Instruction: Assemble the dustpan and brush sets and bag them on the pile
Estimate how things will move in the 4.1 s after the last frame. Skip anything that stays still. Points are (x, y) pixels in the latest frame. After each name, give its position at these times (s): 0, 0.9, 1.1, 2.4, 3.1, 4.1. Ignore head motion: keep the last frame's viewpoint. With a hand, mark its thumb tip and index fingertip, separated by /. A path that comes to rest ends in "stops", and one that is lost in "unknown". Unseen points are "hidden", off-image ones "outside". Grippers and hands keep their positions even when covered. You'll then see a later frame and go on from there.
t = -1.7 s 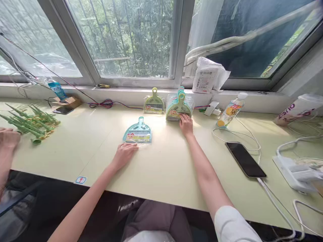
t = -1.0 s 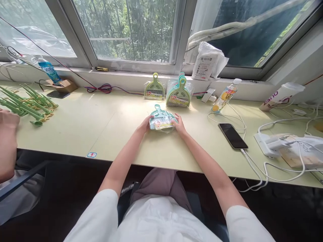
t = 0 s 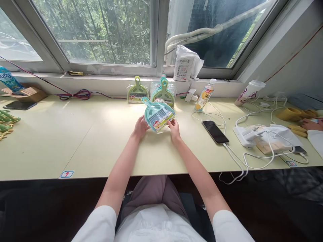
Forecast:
teal dustpan: (158, 114) (161, 122) (156, 127) (163, 122) (156, 120) (169, 131)
teal hand brush: (158, 115) (160, 123) (156, 127) (162, 123) (156, 123) (163, 134)
yellow printed label card: (163, 121) (166, 126) (161, 130) (166, 125) (177, 119) (199, 119)
clear plastic bag: (159, 116) (157, 121) (151, 125) (116, 119) stops
left hand: (145, 116)/(152, 116) (137, 112)/(138, 111) (145, 116)/(144, 115) (121, 119)/(109, 114) (147, 119)/(148, 116) (158, 123)/(162, 121)
right hand: (167, 120)/(169, 120) (167, 122)/(169, 119) (163, 126)/(164, 121) (170, 122)/(171, 119) (181, 121)/(178, 121) (165, 124)/(165, 124)

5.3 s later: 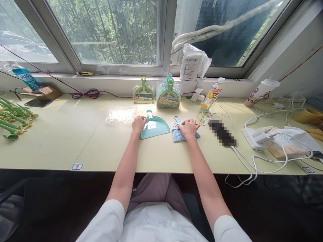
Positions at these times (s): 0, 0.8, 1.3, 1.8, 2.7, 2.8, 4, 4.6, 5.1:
teal dustpan: (154, 126) (168, 130) (174, 132) (174, 132) (176, 129) (176, 129) (157, 117) stops
teal hand brush: (181, 131) (181, 129) (173, 134) (173, 135) (173, 131) (173, 130) (157, 118) (157, 118) (159, 120)
yellow printed label card: (205, 119) (205, 119) (205, 119) (205, 119) (205, 119) (205, 119) (179, 123) (179, 123) (173, 126)
left hand: (147, 118)/(147, 119) (159, 123)/(158, 127) (161, 125)/(162, 124) (159, 127)/(163, 126) (165, 121)/(165, 116) (170, 127)/(172, 124) (151, 116)/(150, 116) (150, 116)/(150, 116) (155, 118)/(153, 116)
right hand: (180, 124)/(183, 125) (178, 122)/(180, 122) (169, 126)/(171, 126) (168, 127)/(169, 128) (172, 122)/(175, 121) (175, 121)/(176, 121) (185, 125)/(183, 123) (180, 128)/(181, 121) (173, 121)/(174, 117)

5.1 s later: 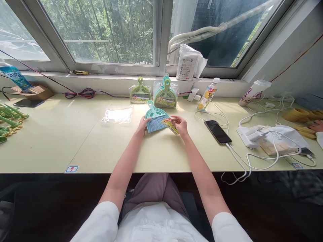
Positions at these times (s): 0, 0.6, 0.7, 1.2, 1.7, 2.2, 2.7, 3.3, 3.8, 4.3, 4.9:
teal dustpan: (156, 118) (165, 123) (165, 123) (163, 121) (162, 118) (163, 119) (163, 118) (163, 117) (166, 117) (167, 118) (164, 122)
teal hand brush: (156, 120) (164, 125) (164, 125) (163, 123) (162, 120) (162, 120) (162, 119) (163, 119) (165, 118) (167, 118) (163, 122)
yellow printed label card: (171, 126) (163, 130) (163, 130) (163, 128) (163, 124) (164, 125) (164, 125) (165, 122) (168, 122) (170, 122) (166, 125)
clear plastic bag: (117, 116) (117, 116) (117, 116) (117, 116) (117, 116) (117, 116) (117, 116) (117, 116) (129, 113) (140, 118) (136, 118)
left hand: (152, 118)/(150, 116) (161, 124)/(162, 121) (161, 124)/(162, 121) (160, 125)/(160, 119) (158, 123)/(155, 116) (159, 123)/(155, 117) (159, 123)/(155, 116) (152, 115)/(154, 115) (143, 122)/(146, 118) (147, 120)/(149, 118) (145, 122)/(144, 118)
right hand: (170, 121)/(171, 117) (164, 127)/(163, 127) (164, 127)/(163, 127) (168, 122)/(169, 116) (172, 123)/(176, 117) (173, 122)/(176, 118) (173, 119)/(172, 118) (167, 122)/(167, 121) (170, 121)/(170, 120) (172, 121)/(172, 120) (169, 124)/(169, 122)

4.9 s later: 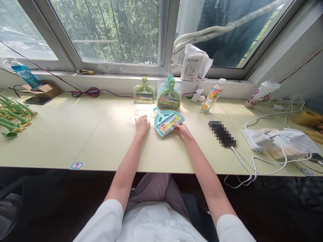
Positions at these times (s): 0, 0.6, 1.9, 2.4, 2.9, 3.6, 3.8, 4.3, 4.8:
teal dustpan: (167, 122) (162, 127) (166, 117) (167, 116) (168, 116) (168, 117) (171, 114) (170, 116) (169, 116)
teal hand brush: (167, 122) (161, 127) (165, 118) (166, 117) (168, 117) stops
yellow printed label card: (170, 125) (166, 130) (169, 122) (170, 122) (170, 122) (170, 121) (173, 119) (172, 121) (171, 122)
clear plastic bag: (139, 118) (137, 119) (159, 107) (164, 108) (167, 110) (167, 112) (171, 115) (169, 118) (170, 118)
left hand: (148, 122)/(148, 117) (137, 121)/(142, 113) (152, 114)/(155, 110) (158, 116)/(163, 116) (162, 120)/(165, 118) (164, 121)/(165, 119) (169, 127)/(171, 122) (165, 121)/(166, 117) (165, 124)/(164, 118)
right hand: (172, 124)/(173, 123) (169, 128)/(168, 126) (172, 123)/(171, 120) (173, 122)/(173, 119) (174, 122)/(174, 119) (173, 122)/(174, 119) (176, 121)/(177, 118) (174, 122)/(176, 119) (174, 122)/(175, 119)

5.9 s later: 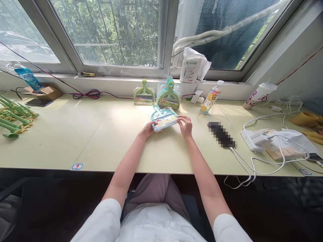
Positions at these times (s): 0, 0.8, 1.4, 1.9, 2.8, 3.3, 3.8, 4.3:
teal dustpan: (163, 118) (165, 118) (169, 117) (170, 113) (168, 106) (168, 100) stops
teal hand brush: (163, 118) (165, 119) (169, 118) (170, 114) (168, 108) (168, 101) stops
yellow printed label card: (165, 122) (167, 123) (170, 123) (170, 120) (168, 112) (167, 105) stops
clear plastic bag: (163, 118) (165, 118) (169, 117) (170, 113) (168, 106) (168, 100) stops
left hand: (158, 124)/(160, 121) (160, 127)/(163, 123) (163, 122)/(156, 113) (160, 120)/(157, 115) (157, 112)/(156, 111) (158, 107)/(155, 105) (159, 107)/(155, 104) (155, 103)/(153, 101)
right hand: (178, 120)/(176, 120) (179, 120)/(178, 119) (180, 121)/(181, 119) (180, 120)/(183, 120) (177, 114)/(178, 112) (176, 107)/(179, 107) stops

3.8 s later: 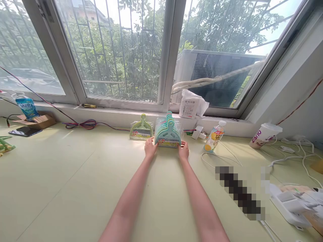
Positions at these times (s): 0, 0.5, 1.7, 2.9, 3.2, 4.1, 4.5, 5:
bagged green dustpan and brush set: (142, 129) (142, 129) (130, 180) (139, 181) (140, 182) (142, 183) (163, 179) (165, 165)
left hand: (158, 142)/(154, 138) (155, 138)/(152, 136) (120, 173)/(120, 165) (131, 174)/(129, 164) (129, 172)/(126, 163) (131, 177)/(128, 165) (155, 170)/(158, 163) (154, 169)/(154, 155)
right hand: (178, 143)/(181, 143) (178, 142)/(182, 141) (183, 145)/(187, 143) (166, 152)/(168, 145) (167, 153)/(169, 145) (162, 168)/(160, 163) (175, 172)/(175, 162) (175, 171)/(173, 176)

